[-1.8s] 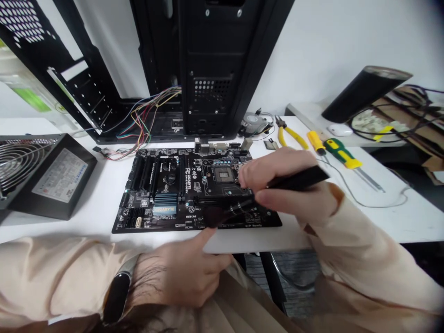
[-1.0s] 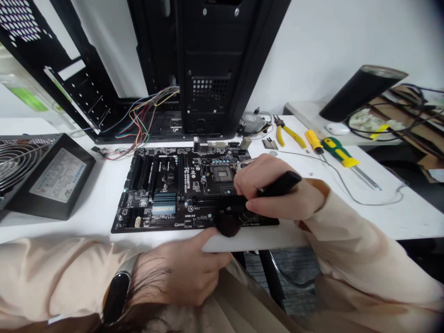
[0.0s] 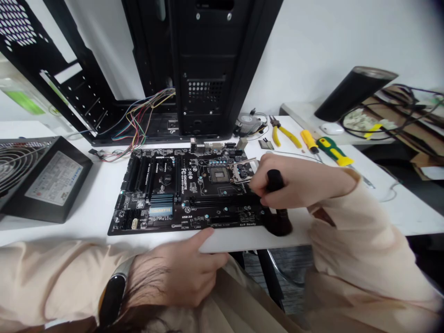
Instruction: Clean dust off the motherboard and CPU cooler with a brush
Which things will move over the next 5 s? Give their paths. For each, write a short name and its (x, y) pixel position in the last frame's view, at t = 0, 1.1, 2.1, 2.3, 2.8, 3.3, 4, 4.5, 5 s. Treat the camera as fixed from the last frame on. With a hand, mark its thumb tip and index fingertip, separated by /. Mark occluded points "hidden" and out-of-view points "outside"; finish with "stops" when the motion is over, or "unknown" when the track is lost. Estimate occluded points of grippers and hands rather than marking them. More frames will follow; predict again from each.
black-handled dusting brush: (277, 198) (267, 171) (293, 158) (263, 160) (234, 159) (223, 175) (221, 166) (233, 158) (252, 153)
right hand: (267, 199)/(286, 197) (253, 171)/(269, 181) (282, 142)/(287, 157) (257, 149)/(250, 158) (228, 157)/(229, 162) (218, 175)/(218, 177) (217, 170)/(214, 165) (228, 159)/(229, 162) (247, 148)/(253, 160)

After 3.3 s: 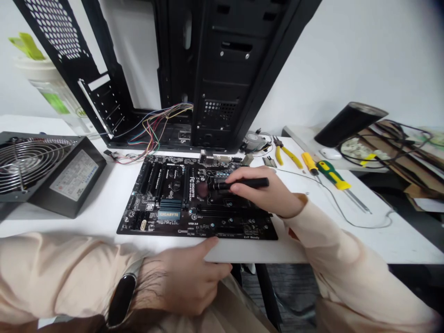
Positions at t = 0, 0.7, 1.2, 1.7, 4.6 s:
black-handled dusting brush: (232, 186) (231, 178) (241, 171) (260, 169) (206, 146)
right hand: (228, 186)/(227, 187) (226, 181)/(224, 176) (237, 171)/(237, 175) (255, 164)/(260, 175) (198, 149)/(199, 157)

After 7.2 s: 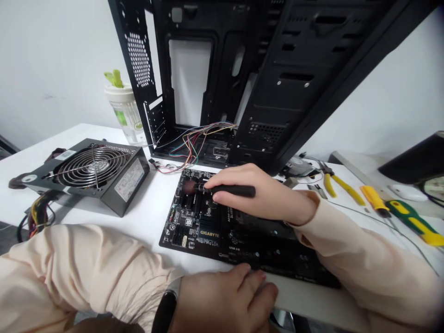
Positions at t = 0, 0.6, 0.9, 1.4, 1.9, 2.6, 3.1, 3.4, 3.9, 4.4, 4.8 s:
black-handled dusting brush: (219, 188) (214, 199) (216, 201) (225, 197) (222, 193) (224, 184) (224, 185) (229, 193) (224, 192) (232, 173) (226, 172)
left hand: (277, 321)/(272, 287) (277, 325)/(271, 290) (270, 330)/(265, 304) (271, 330)/(264, 305) (273, 328)/(265, 304) (277, 319)/(272, 287) stops
right hand: (211, 200)/(202, 196) (210, 209)/(202, 207) (212, 209)/(206, 209) (216, 207)/(207, 206) (218, 197)/(209, 194) (218, 190)/(210, 187) (220, 189)/(218, 193) (220, 192)/(220, 197) (218, 191)/(216, 195) (222, 180)/(226, 175) (217, 177)/(216, 174)

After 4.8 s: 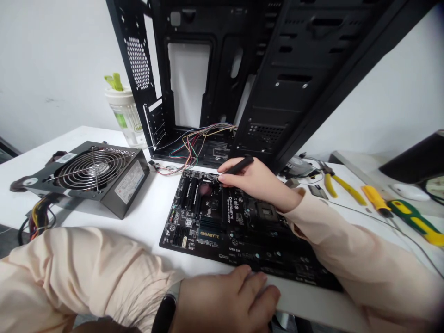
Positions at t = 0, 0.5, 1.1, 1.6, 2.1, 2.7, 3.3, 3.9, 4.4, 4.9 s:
black-handled dusting brush: (226, 174) (232, 167) (229, 174) (232, 177) (234, 171) (230, 178) (230, 177) (230, 175) (239, 169) (232, 172)
left hand: (280, 325)/(274, 291) (278, 324)/(275, 290) (279, 324)/(274, 291) (281, 325)/(275, 290) (280, 326)/(275, 292) (280, 325)/(275, 291) (278, 332)/(272, 303) (277, 328)/(270, 300) (275, 330)/(270, 301) (280, 323)/(274, 294)
right hand: (217, 179)/(216, 176) (223, 171)/(220, 170) (220, 175)/(219, 177) (221, 179)/(220, 182) (223, 174)/(221, 175) (222, 180)/(224, 185) (223, 177)/(225, 181) (222, 175)/(225, 178) (227, 170)/(228, 174) (224, 173)/(225, 174)

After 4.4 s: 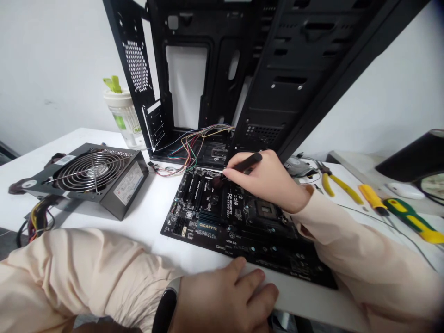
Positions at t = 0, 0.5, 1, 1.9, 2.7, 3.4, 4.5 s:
black-handled dusting brush: (237, 169) (230, 172) (232, 173) (235, 173) (232, 173) stops
left hand: (274, 328)/(268, 300) (278, 321)/(272, 293) (280, 320)/(273, 291) (277, 322)/(272, 292) (278, 320)/(272, 289) stops
right hand: (225, 170)/(226, 175) (222, 173)/(223, 174) (222, 175)/(223, 179) (224, 175)/(225, 179) (224, 175)/(225, 178) (222, 176)/(223, 179) (226, 180)/(223, 183)

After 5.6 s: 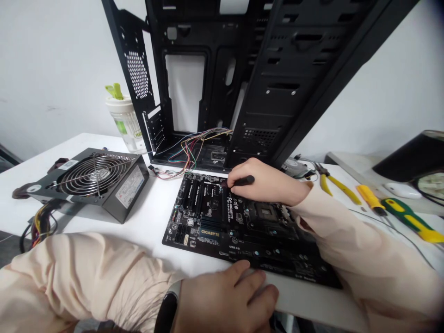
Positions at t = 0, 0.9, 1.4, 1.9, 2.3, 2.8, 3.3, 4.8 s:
black-handled dusting brush: (239, 183) (241, 184) (239, 182) (239, 182) (240, 196) (255, 191) (236, 191) (233, 177)
left hand: (281, 321)/(272, 292) (280, 321)/(271, 293) (281, 320)/(272, 292) (276, 316)/(272, 289) (278, 319)/(271, 291) (281, 322)/(273, 296) (280, 321)/(272, 293) (268, 320)/(255, 315)
right hand: (235, 187)/(231, 194) (237, 193)/(231, 197) (232, 189)/(229, 194) (230, 194)/(230, 195) (236, 211)/(233, 211) (245, 196)/(238, 193) (230, 196)/(232, 194) (222, 180)/(226, 179)

